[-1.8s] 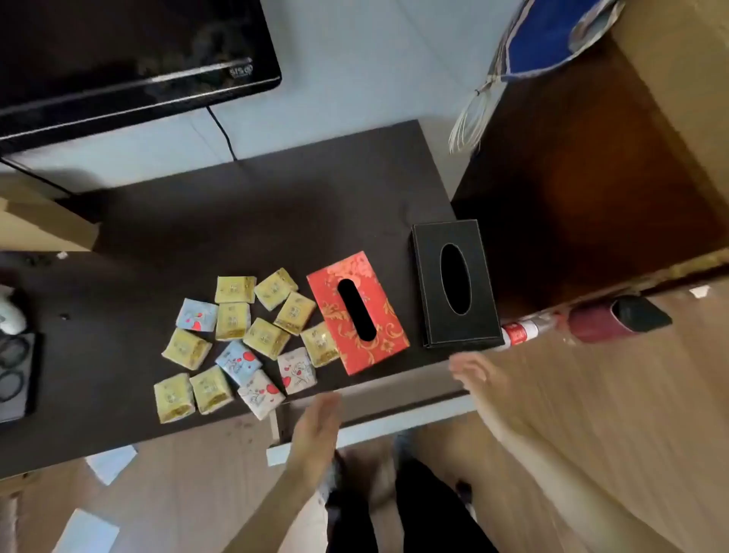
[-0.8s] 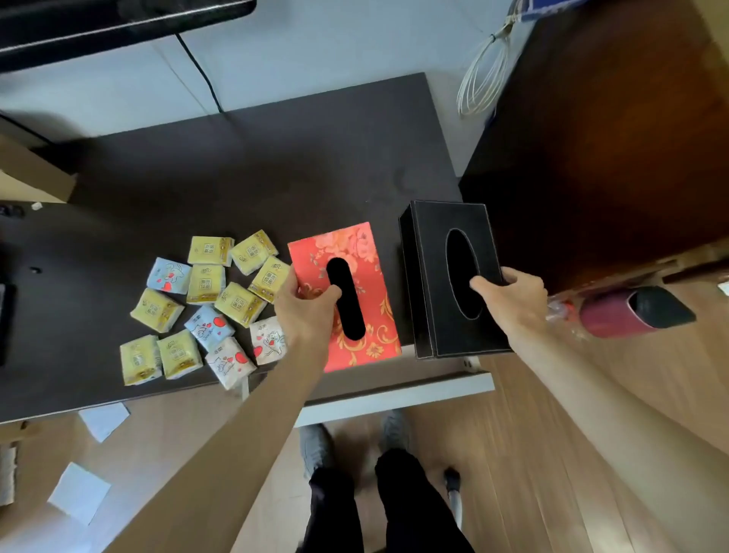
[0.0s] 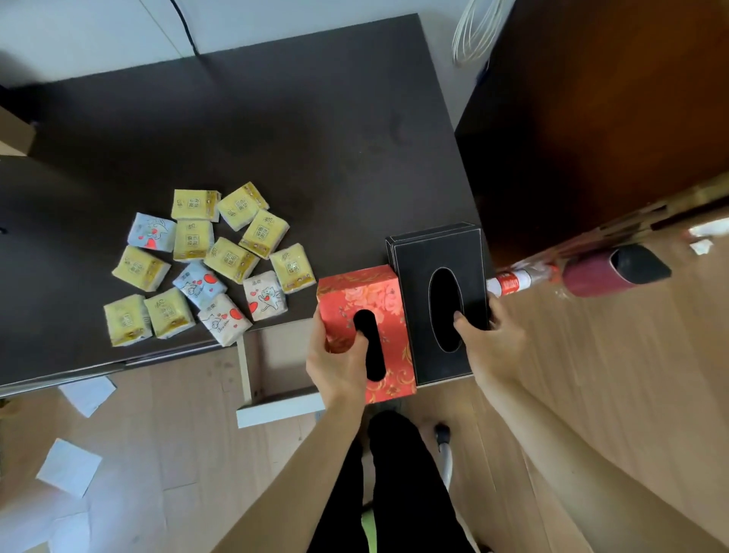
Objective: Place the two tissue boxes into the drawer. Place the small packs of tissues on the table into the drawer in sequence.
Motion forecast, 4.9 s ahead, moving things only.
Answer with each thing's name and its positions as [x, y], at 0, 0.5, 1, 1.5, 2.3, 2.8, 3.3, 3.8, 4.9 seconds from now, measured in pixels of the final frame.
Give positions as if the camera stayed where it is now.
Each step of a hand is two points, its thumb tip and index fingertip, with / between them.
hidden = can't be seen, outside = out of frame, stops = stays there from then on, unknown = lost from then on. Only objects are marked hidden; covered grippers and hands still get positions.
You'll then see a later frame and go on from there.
red floral tissue box: [368, 336] [379, 410] [360, 402] [361, 402] [386, 402] [389, 413] [390, 416] [382, 414] [382, 414]
black leather tissue box: [442, 306] [448, 377] [422, 373] [420, 375] [446, 375] [450, 405] [451, 406] [383, 417] [383, 417]
light wooden drawer: [342, 365] [362, 392] [354, 388] [361, 388] [362, 390] [364, 364] stops
white cartoon tissue pack: [224, 320] [224, 320] [224, 320] [224, 320] [224, 320] [224, 320] [224, 320] [224, 320] [279, 369]
white cartoon tissue pack: [265, 295] [265, 295] [265, 295] [265, 295] [265, 295] [265, 295] [265, 295] [265, 295] [307, 369]
left hand: [362, 329]/[327, 304] [373, 394]/[340, 371] [354, 386]/[324, 370] [350, 379]/[338, 342] [379, 367]/[366, 349] [384, 376]/[368, 361] [388, 384]/[369, 365] [252, 359]/[248, 341] [288, 392]/[270, 343]
right hand: [457, 313]/[465, 299] [461, 386]/[479, 364] [432, 382]/[450, 378] [422, 349]/[421, 303] [442, 334]/[439, 304] [420, 350]/[440, 324] [411, 345]/[436, 323] [298, 335]/[290, 328] [305, 386]/[297, 354]

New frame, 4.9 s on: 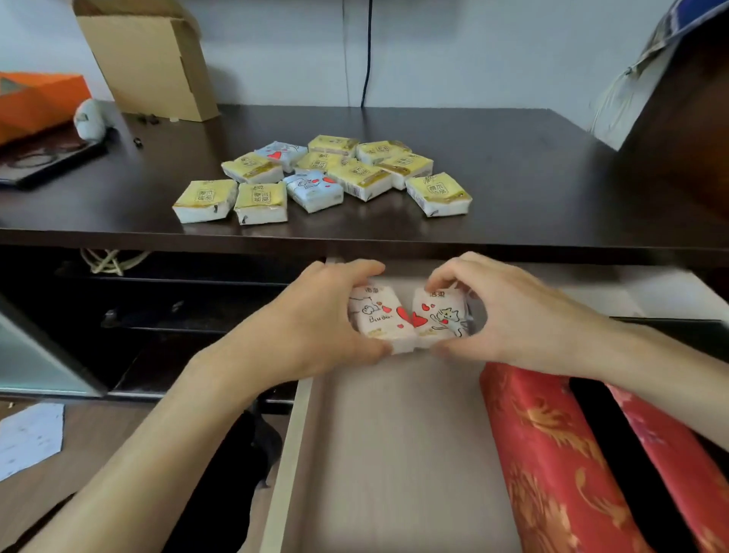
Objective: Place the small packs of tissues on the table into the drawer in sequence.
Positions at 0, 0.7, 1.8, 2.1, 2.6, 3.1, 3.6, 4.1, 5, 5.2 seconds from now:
white cartoon tissue pack: [384, 317] [392, 353] [394, 349] [394, 349] [394, 349] [394, 349] [394, 349] [398, 354] [415, 364] [416, 364]
white cartoon tissue pack: [440, 315] [439, 354] [444, 347] [444, 347] [444, 347] [444, 347] [444, 347] [439, 356] [455, 370] [457, 367]
yellow tissue pack: [360, 178] [360, 178] [378, 180] [398, 222] [407, 229] [401, 387] [403, 438] [397, 436] [416, 442] [417, 443]
yellow tissue pack: [439, 194] [439, 194] [439, 197] [460, 210] [460, 224] [468, 379] [462, 428] [461, 424] [473, 441] [474, 440]
left hand: [394, 352]/[388, 257] [383, 375]/[386, 333] [412, 210]/[395, 189] [407, 238]/[408, 216] [422, 249]/[419, 225] [404, 434]/[417, 377] [437, 474]/[421, 406] [402, 444]/[399, 354] [424, 442]/[422, 382] [433, 437]/[429, 366]
right hand: [430, 348]/[425, 289] [455, 384]/[425, 322] [440, 218]/[436, 196] [454, 234]/[463, 224] [458, 252]/[460, 226] [473, 424]/[462, 375] [441, 409]/[454, 391] [452, 449]/[450, 375] [454, 428]/[450, 378] [440, 401]/[462, 380]

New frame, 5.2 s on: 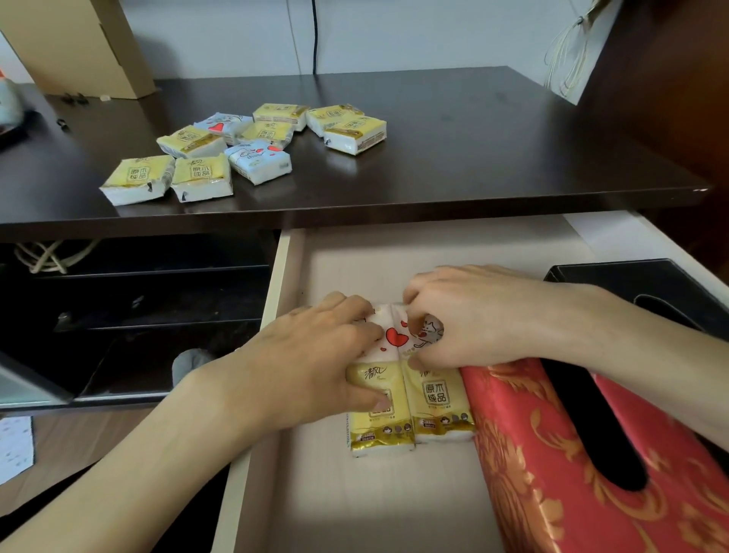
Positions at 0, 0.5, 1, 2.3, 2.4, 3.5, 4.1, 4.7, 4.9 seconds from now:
white cartoon tissue pack: [379, 331] [369, 334] [369, 334] [369, 334] [369, 334] [369, 334] [369, 334] [380, 339] [370, 346]
yellow tissue pack: [379, 406] [368, 387] [368, 387] [368, 387] [368, 387] [378, 411] [374, 415] [375, 407] [375, 407]
yellow tissue pack: [437, 397] [429, 386] [429, 386] [429, 386] [429, 386] [430, 404] [436, 413] [438, 407] [438, 407]
yellow tissue pack: [202, 178] [202, 178] [235, 195] [371, 462] [388, 494] [376, 516] stops
yellow tissue pack: [355, 133] [354, 133] [358, 153] hidden hidden [458, 506] stops
left hand: [397, 399]/[392, 331] [261, 175]/[258, 154] [241, 207]/[247, 191] unknown
right hand: [404, 363]/[426, 342] [356, 153]/[355, 121] [341, 160]/[367, 155] unknown

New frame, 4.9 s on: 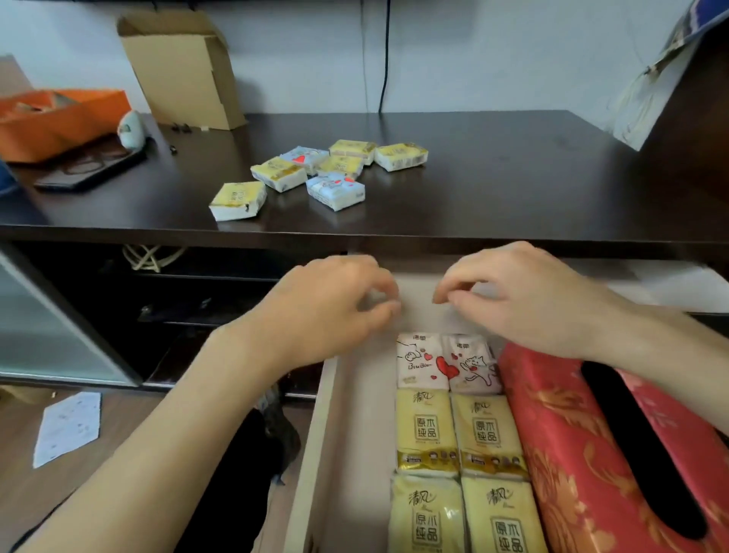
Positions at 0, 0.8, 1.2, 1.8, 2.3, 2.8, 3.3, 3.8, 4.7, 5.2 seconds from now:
blue cartoon tissue pack: [304, 157] [316, 161] [322, 163] [349, 151] [361, 204] [426, 320] [421, 343] [429, 351] stops
blue cartoon tissue pack: [336, 190] [383, 188] [392, 188] [395, 190] [410, 195] [481, 323] [476, 345] [476, 352] stops
yellow tissue pack: [238, 200] [238, 200] [238, 200] [238, 200] [238, 200] [238, 200] [238, 200] [238, 200] [239, 200] [261, 212]
yellow tissue pack: [279, 173] [279, 173] [279, 173] [279, 173] [279, 173] [279, 173] [279, 173] [279, 173] [278, 172] [310, 194]
left hand: [399, 300]/[399, 296] [320, 161]/[310, 159] [327, 170]/[311, 155] [366, 170]/[350, 106] [375, 222]/[371, 184] [438, 356]/[447, 298] [435, 375]/[441, 310] [447, 386]/[453, 310] [241, 219]/[226, 206] [268, 218]/[248, 220]
right hand: [454, 289]/[434, 303] [396, 197]/[392, 191] [388, 210]/[403, 198] [388, 206]/[399, 188] [391, 216]/[402, 191] [470, 368]/[469, 313] [474, 389]/[464, 326] [472, 394]/[439, 309] [299, 179]/[284, 161] [313, 196]/[304, 195]

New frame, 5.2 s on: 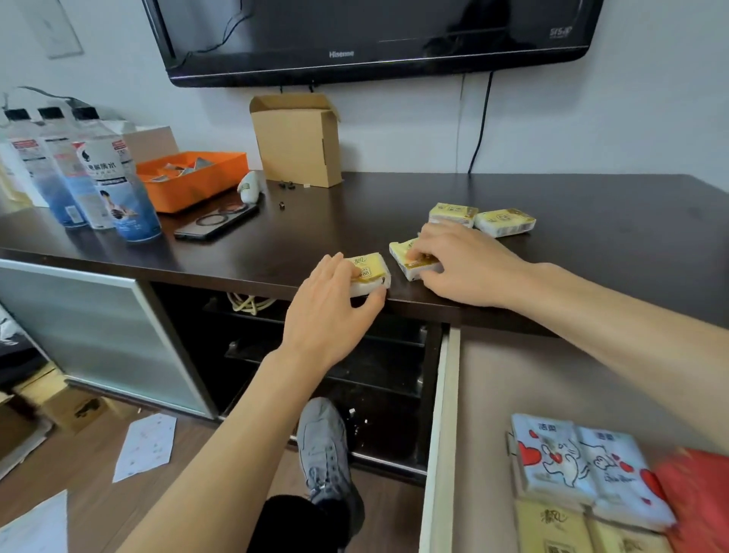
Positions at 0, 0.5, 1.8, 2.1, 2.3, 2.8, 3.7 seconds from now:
yellow tissue pack: [367, 274] [433, 286] outside outside outside stops
yellow tissue pack: [412, 258] [499, 283] outside outside outside stops
yellow tissue pack: [455, 240] [455, 240] [455, 240] [455, 240] [455, 240] [455, 240] [471, 259]
yellow tissue pack: [505, 221] [505, 221] [505, 221] [505, 221] [505, 221] [505, 221] [518, 242]
left hand: [381, 285]/[358, 283] [443, 305]/[422, 286] outside outside/[560, 548] [608, 499]/[548, 456] [481, 275]/[471, 253] [484, 268]/[472, 270]
right hand: [423, 264]/[412, 261] [488, 302]/[492, 286] outside/[599, 527] outside/[609, 532] [634, 469]/[630, 459] [511, 254]/[521, 229] [512, 254]/[521, 244]

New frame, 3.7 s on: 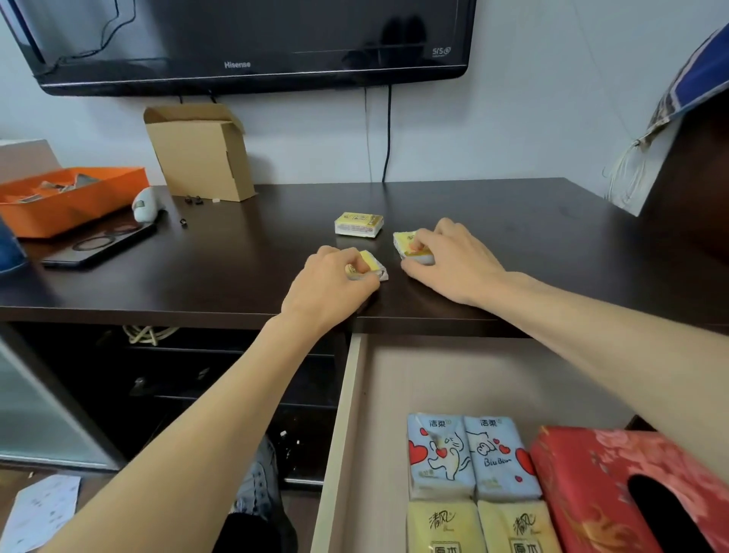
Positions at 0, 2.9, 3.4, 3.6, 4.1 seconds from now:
yellow tissue pack: [367, 266] outside stops
yellow tissue pack: [413, 246] outside outside stops
left hand: [377, 274]/[368, 277] outside outside [418, 414]/[408, 424] [349, 299]/[348, 285]
right hand: [405, 258]/[415, 248] outside outside [470, 388]/[461, 395] [361, 228]/[367, 203]

